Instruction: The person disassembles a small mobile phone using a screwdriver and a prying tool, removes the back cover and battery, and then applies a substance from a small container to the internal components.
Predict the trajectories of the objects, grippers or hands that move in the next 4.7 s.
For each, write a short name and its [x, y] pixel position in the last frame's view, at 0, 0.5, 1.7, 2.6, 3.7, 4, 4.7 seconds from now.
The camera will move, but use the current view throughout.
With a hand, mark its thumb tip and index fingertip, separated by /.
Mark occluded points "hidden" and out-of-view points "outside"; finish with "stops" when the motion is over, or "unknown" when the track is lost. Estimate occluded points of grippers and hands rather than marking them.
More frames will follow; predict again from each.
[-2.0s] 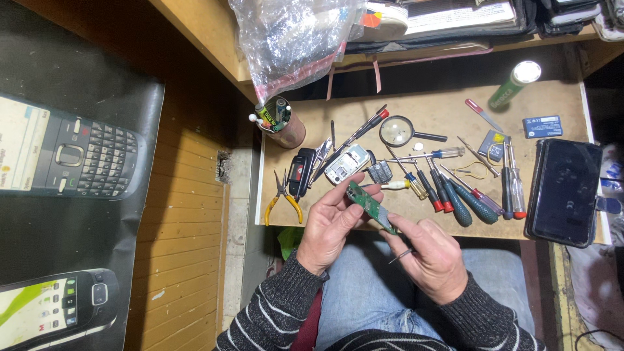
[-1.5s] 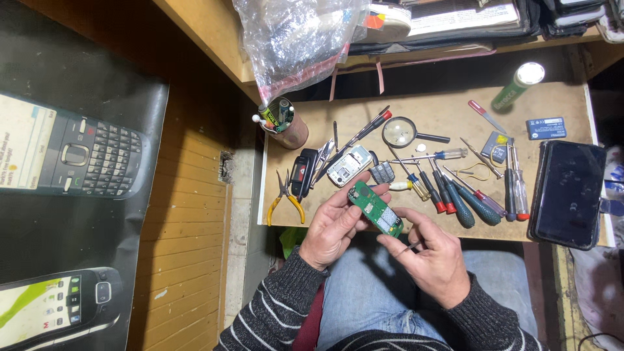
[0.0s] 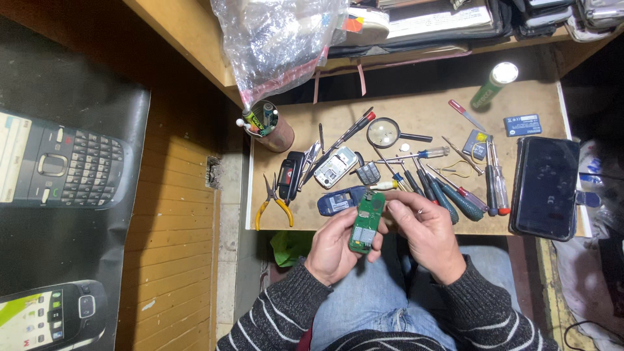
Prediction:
green phone circuit board: [367, 222] [369, 225] [369, 225] [358, 214] [365, 212] [350, 212] [350, 212]
green plastic tube: [489, 90] [489, 90] [489, 90] [489, 90] [489, 90] [489, 90] [438, 142]
white tube cap: [505, 72] [505, 72] [505, 72] [505, 72] [505, 72] [505, 72] [455, 129]
left hand: [357, 212]/[377, 209] [362, 218]/[382, 211] [360, 213]/[379, 210] [351, 207]/[361, 197] [370, 216]/[372, 197] [416, 188]/[418, 167] [436, 181]/[414, 127]
right hand: [381, 200]/[372, 194] [384, 200]/[379, 196] [383, 201]/[378, 197] [417, 200]/[411, 197] [506, 94]/[545, 60] [492, 85]/[520, 56] [445, 145]/[456, 116]

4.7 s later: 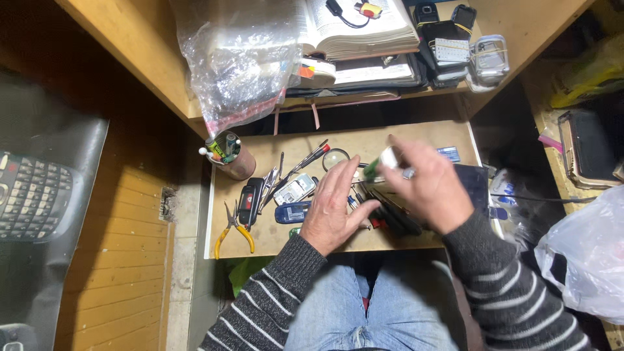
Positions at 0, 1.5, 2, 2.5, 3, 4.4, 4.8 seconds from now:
green plastic tube: [377, 168] [345, 280] [349, 275] [339, 270] [331, 267] [312, 236] [309, 232]
white tube cap: [390, 157] [352, 279] [361, 272] [347, 270] [336, 262] hidden hidden
left hand: [377, 200]/[358, 155] [363, 272]/[342, 283] [348, 271]/[342, 275] [348, 272]/[342, 274] [349, 267]/[333, 272] [324, 235]/[321, 224] [317, 234]/[315, 217]
right hand: [383, 170]/[390, 146] [352, 288]/[375, 266] [343, 269]/[373, 271] [330, 270]/[353, 266] [338, 259]/[342, 258] [348, 162]/[348, 159] [319, 215]/[317, 214]

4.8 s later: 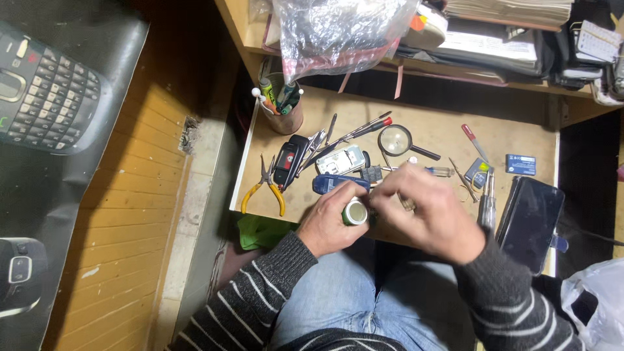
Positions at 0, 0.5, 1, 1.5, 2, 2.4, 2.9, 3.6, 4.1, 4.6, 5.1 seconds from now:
right hand: [377, 202]/[377, 201] [376, 199]/[370, 192] [402, 146]/[400, 140] [359, 213]/[356, 212] [361, 212]/[359, 210] [357, 216]/[357, 214] [393, 138]/[394, 130] [387, 143]/[395, 131] [364, 198]/[361, 200] [395, 156]/[394, 144] [401, 150]/[394, 144]

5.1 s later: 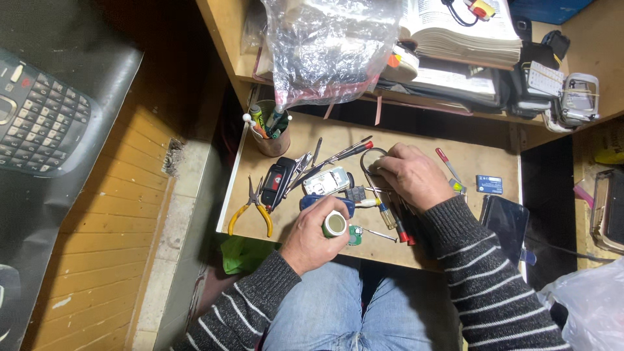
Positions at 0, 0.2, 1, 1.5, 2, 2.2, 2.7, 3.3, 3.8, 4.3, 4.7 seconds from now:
black magnifying glass: [373, 162] [373, 162] [377, 162] [383, 163] [381, 163] [383, 162] [388, 158] [385, 163] [394, 161] [402, 157] [400, 162]
right hand: [382, 171]/[376, 166] [378, 169]/[379, 166] [399, 177]/[401, 163] [407, 176]/[405, 169] [393, 168]/[389, 157] [407, 173]/[405, 162] [410, 173]/[410, 167] [408, 176]/[407, 171] [419, 176]/[418, 168] [425, 172]/[427, 165] [424, 176]/[425, 169]

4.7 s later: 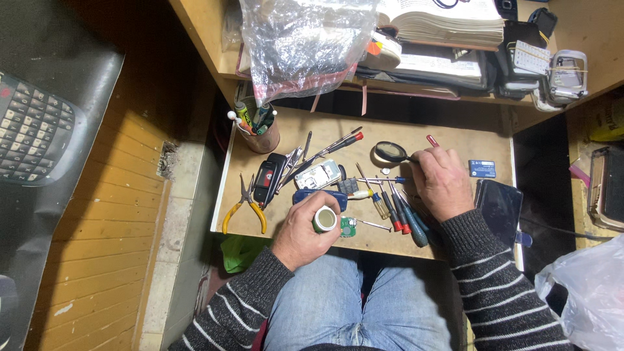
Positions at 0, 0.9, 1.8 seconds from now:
black magnifying glass: [391, 152] [407, 135] [399, 138]
right hand: [416, 165]/[416, 158] [424, 152]/[426, 149] [392, 152]/[394, 149]

